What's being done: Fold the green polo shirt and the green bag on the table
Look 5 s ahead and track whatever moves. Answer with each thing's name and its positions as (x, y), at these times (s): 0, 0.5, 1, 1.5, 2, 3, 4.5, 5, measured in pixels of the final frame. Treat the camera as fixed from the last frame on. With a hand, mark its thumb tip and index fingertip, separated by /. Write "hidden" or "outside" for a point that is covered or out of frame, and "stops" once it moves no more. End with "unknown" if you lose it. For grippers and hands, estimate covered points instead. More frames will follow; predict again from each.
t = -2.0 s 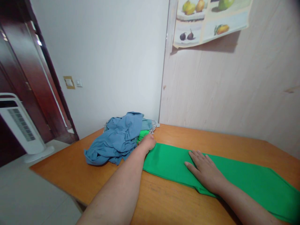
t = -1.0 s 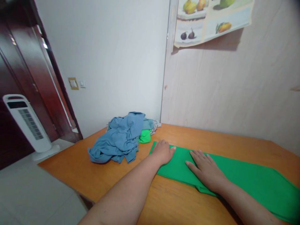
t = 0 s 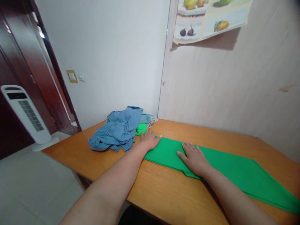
left hand: (162, 136)/(155, 136) (170, 150)/(163, 140) (172, 148)/(167, 141) (182, 152)/(178, 144) (184, 153)/(177, 143) (190, 156)/(182, 144) unknown
right hand: (177, 153)/(182, 145) (177, 152)/(182, 144) (177, 151)/(182, 144) (183, 151)/(187, 143) (189, 151)/(196, 144) (202, 150)/(211, 146) (235, 159)/(246, 157) (230, 162)/(240, 157)

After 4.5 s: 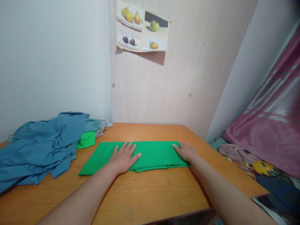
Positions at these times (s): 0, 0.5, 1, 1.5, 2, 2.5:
right hand: (173, 145)/(179, 142) (170, 149)/(176, 143) (162, 150)/(167, 144) (142, 143)/(147, 138) (137, 151)/(143, 143) (135, 153)/(140, 144)

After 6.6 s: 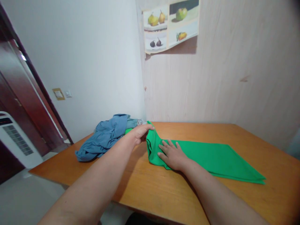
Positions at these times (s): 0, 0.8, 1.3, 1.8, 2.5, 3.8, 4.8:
green polo shirt: (199, 157) (206, 158) (208, 156) (205, 155) (203, 154) (200, 152) (185, 154)
left hand: (155, 130)/(153, 131) (176, 138)/(172, 140) (180, 146)/(178, 148) (159, 132)/(158, 135) (165, 143)/(167, 139) (169, 144)/(170, 140) (175, 149)/(172, 142)
right hand: (158, 153)/(159, 145) (177, 134)/(173, 138) (178, 134)/(177, 143) (172, 141)/(173, 144) (178, 146)/(178, 146) (175, 151)/(172, 143) (176, 148)/(176, 141)

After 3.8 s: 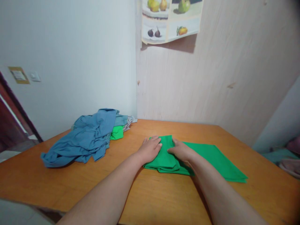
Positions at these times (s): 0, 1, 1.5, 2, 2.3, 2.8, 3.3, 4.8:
green polo shirt: (198, 156) (180, 157) stops
left hand: (162, 145)/(162, 140) (168, 150)/(164, 142) (168, 149)/(169, 143) (173, 154)/(168, 143) (175, 156)/(170, 143) (175, 156)/(170, 146) (177, 161)/(172, 147) (163, 134)/(164, 139)

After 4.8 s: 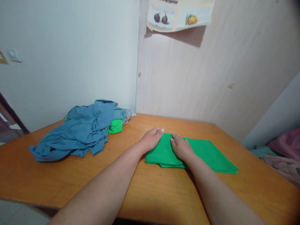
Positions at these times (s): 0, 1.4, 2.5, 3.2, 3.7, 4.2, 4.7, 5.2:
green polo shirt: (187, 154) (187, 154) (187, 154) (186, 151) (185, 151) (186, 151) (176, 151) (172, 150)
left hand: (165, 130)/(165, 134) (171, 148)/(169, 143) (182, 163)/(177, 149) unknown
right hand: (171, 139)/(172, 134) (170, 142)/(171, 136) (183, 146)/(187, 140) (214, 150)/(219, 155) (211, 151)/(216, 151) (213, 145)/(213, 148) (197, 144)/(195, 141) (183, 149)/(183, 143)

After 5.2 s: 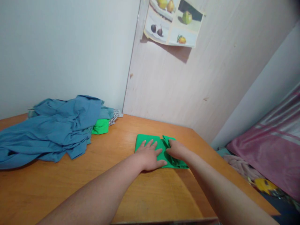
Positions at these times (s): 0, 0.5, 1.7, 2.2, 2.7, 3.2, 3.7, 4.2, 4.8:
right hand: (169, 151)/(168, 146) (166, 139)/(168, 146) (160, 146)/(161, 140) (161, 145)/(160, 141) (157, 148)/(157, 142) (157, 148)/(156, 143) (157, 148)/(155, 143) (157, 148)/(155, 143) (160, 153)/(156, 143)

